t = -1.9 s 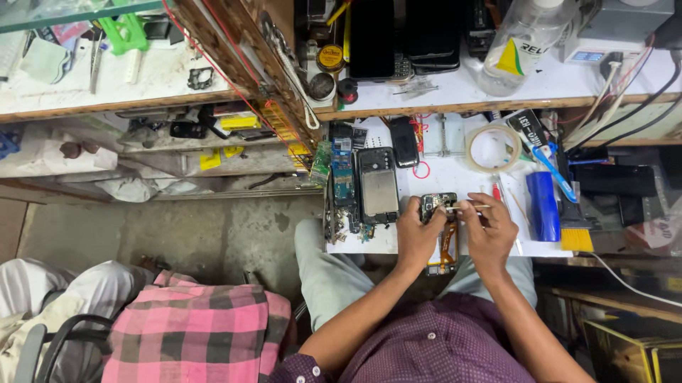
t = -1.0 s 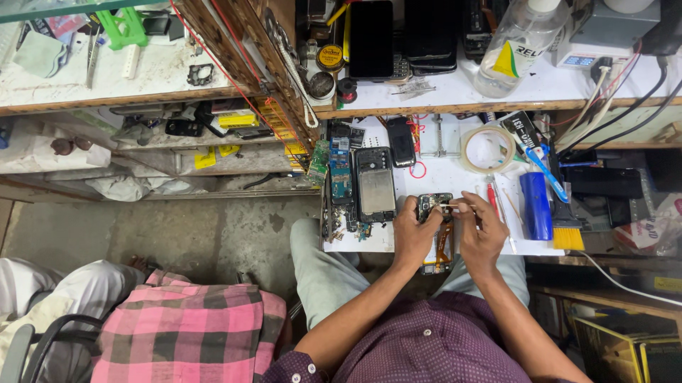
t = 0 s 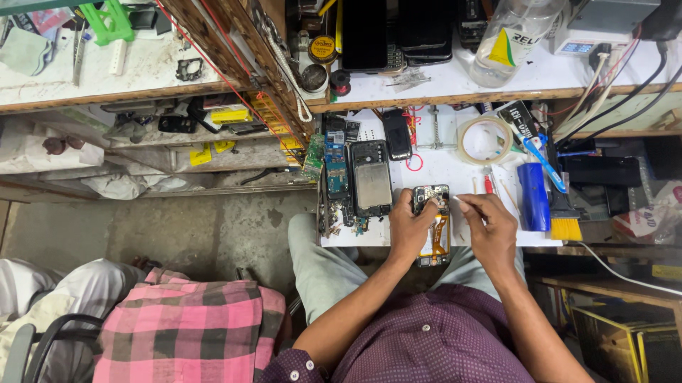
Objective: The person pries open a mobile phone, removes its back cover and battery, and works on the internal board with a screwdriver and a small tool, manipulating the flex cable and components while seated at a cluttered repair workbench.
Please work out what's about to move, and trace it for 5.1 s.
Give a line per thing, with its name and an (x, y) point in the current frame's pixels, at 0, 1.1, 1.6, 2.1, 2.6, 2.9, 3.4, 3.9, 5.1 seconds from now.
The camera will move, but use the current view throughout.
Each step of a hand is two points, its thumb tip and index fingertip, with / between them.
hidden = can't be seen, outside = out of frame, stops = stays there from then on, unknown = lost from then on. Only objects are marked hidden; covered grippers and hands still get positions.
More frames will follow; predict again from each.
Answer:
thin white swab tool: (464, 202) (459, 209) (458, 209) (455, 209) (448, 210) (448, 209) (447, 211) (465, 207) (449, 207)
right hand: (462, 205)/(461, 196) (459, 212)/(464, 207) (456, 212)/(458, 207) (453, 211)/(455, 206) (453, 213)/(452, 207) (455, 212)/(454, 207) (455, 212)/(456, 211) (467, 210)/(468, 205) (456, 213)/(454, 207)

